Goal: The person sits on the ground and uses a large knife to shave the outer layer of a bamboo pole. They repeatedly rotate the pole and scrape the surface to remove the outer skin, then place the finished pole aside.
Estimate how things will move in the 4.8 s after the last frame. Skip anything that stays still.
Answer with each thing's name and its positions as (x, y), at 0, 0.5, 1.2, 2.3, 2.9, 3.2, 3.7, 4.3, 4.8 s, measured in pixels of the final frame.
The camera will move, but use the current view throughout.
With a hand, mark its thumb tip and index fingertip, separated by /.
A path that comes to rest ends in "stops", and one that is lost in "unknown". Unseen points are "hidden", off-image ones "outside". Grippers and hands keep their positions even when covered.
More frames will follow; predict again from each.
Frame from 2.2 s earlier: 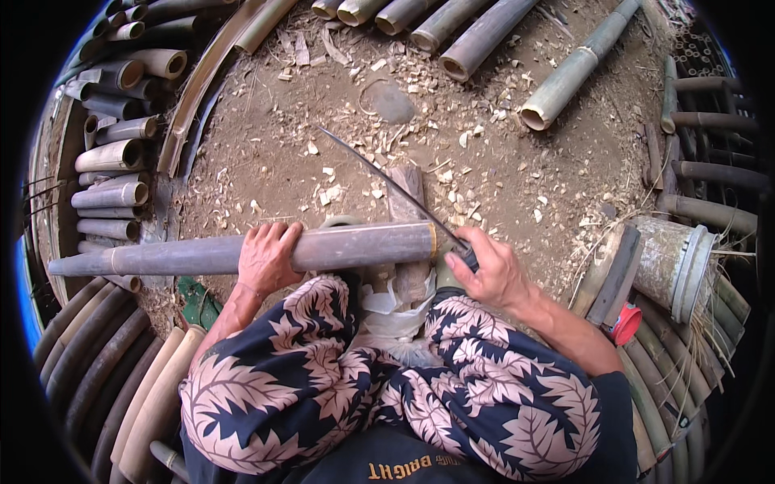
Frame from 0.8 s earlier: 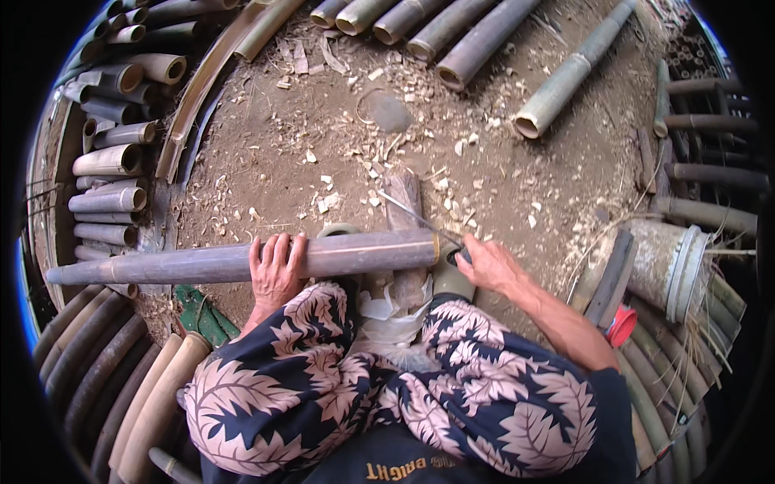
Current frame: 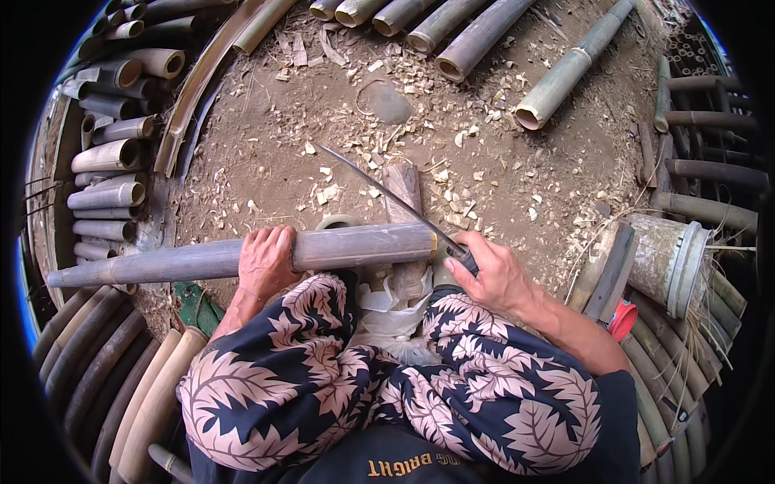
long dark bamboo pole: (242, 257) (242, 256) (238, 263) (284, 242) (364, 240) hidden hidden hidden hidden
large knife with wooden handle: (414, 213) (413, 225) (412, 209) (572, 214) (531, 250) (546, 242) (519, 237) (504, 234) (507, 236)
left hand: (301, 275)/(287, 235) (288, 258)/(286, 234) (293, 257)/(287, 235) (311, 261)/(304, 225) (325, 269)/(318, 226) unknown
right hand: (449, 261)/(461, 248) (451, 264)/(462, 250) (451, 255)/(464, 243) (560, 265)/(573, 242) (529, 275)/(524, 263) (528, 252)/(523, 251) (519, 256)/(514, 257) (507, 258)/(500, 262) (517, 258)/(510, 259)

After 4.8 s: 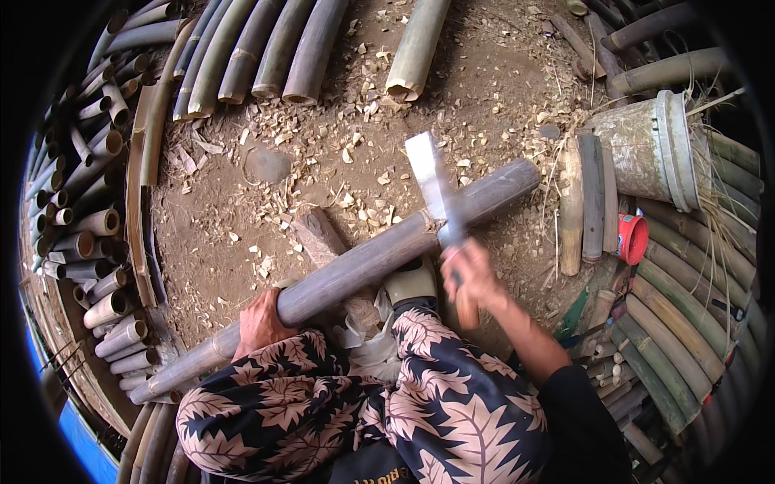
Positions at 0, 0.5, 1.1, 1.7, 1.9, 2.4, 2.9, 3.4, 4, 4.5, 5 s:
long dark bamboo pole: hidden hidden (334, 283) (351, 270) (354, 268) (355, 267) (357, 266) (352, 264) stops
large knife with wooden handle: (446, 224) (432, 238) (420, 244) (416, 244) (498, 185) (506, 180) (508, 184) (463, 205) (516, 188) (484, 187) (448, 207)
right hand: (465, 241)/(461, 245) (443, 263)/(440, 265) (436, 270)/(437, 270) (447, 256)/(461, 247) (481, 229)/(491, 231) (483, 224)/(492, 225) (490, 219)/(497, 221) (480, 236)/(491, 234) (493, 224)/(503, 226) (485, 227)/(496, 228) (477, 233)/(489, 231)

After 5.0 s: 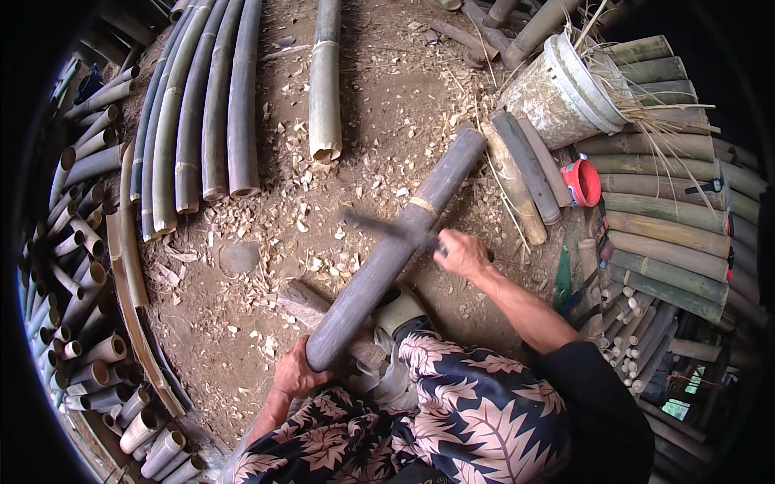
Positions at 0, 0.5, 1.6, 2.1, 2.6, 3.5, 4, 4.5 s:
long dark bamboo pole: (343, 319) (345, 316) (347, 311) (347, 310) (349, 310) (345, 313) (338, 262) (320, 320)
large knife with wooden handle: (406, 235) (400, 248) (400, 234) (419, 210) (452, 183) (481, 158) (464, 206) (395, 240)
left hand: (332, 374)/(310, 338) (333, 372)/(304, 339) (339, 364)/(310, 332) (333, 370)/(314, 336) (328, 372)/(323, 345) (320, 400)/(290, 365) (329, 336)/(295, 296) (314, 395)/(280, 368)
right hand: (440, 246)/(449, 239) (435, 240)/(444, 236) (436, 230)/(444, 228) (442, 236)/(452, 234) (450, 225)/(458, 225) (488, 194)/(494, 198) (461, 240)/(471, 245) (416, 279)/(413, 272)

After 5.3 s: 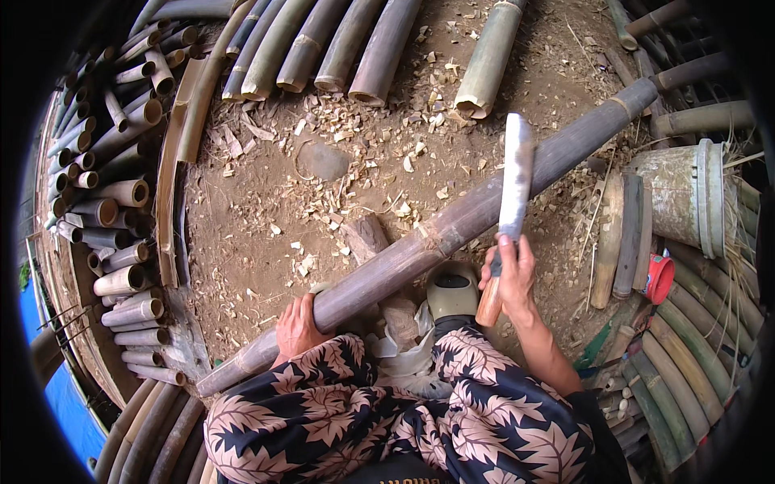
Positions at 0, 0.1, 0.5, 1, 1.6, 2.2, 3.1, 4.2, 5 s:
long dark bamboo pole: (381, 277) (383, 276) (380, 279) (378, 280) (375, 284) (375, 281) (425, 233) (431, 245) (430, 238)
large knife with wooden handle: (511, 218) (490, 225) (439, 250) (509, 218) (429, 256) (509, 219) (490, 191) (501, 176) (516, 170)
left hand: (332, 329)/(311, 295) (332, 330)/(312, 296) (331, 333)/(310, 299) (331, 335)/(310, 301) (329, 335)/(310, 302) (325, 335)/(307, 303) (356, 331)/(333, 290) (385, 322)/(364, 279) (376, 331)/(351, 292)
right hand: (498, 242)/(492, 245) (471, 263)/(470, 267) (452, 277)/(454, 282) (492, 242)/(486, 247) (437, 292)/(439, 296) (500, 231)/(492, 236) (506, 237)/(521, 222) (490, 229)/(503, 228) (496, 223)/(506, 225)

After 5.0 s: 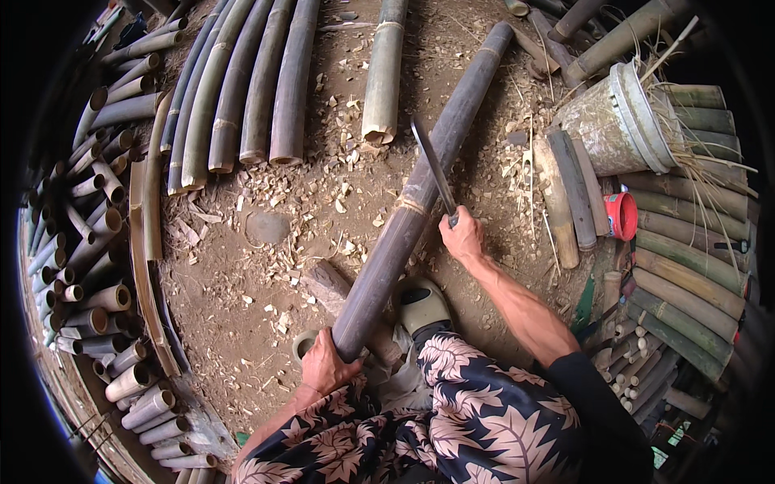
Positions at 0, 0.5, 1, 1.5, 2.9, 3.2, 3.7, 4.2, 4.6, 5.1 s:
large knife with wooden handle: (438, 179) (434, 183) (429, 193) (411, 210) (433, 170) (419, 187) (430, 170) (443, 164) (396, 256) (408, 216)
left hand: (362, 366)/(328, 339) (360, 366)/(333, 334) (367, 363)/(328, 333) (360, 367)/(333, 334) (366, 368)/(330, 340) (361, 365)/(334, 338) (355, 367)/(344, 341) (362, 367)/(334, 339) (359, 368)/(337, 336) (355, 365)/(342, 333)
right hand: (437, 233)/(447, 232) (437, 232)/(448, 230) (440, 226)/(449, 223) (434, 232)/(445, 226) (439, 216)/(449, 215) (439, 222)/(448, 220) (440, 215)/(450, 215) (444, 217)/(455, 216) (433, 242)/(443, 236) (441, 230)/(449, 228)

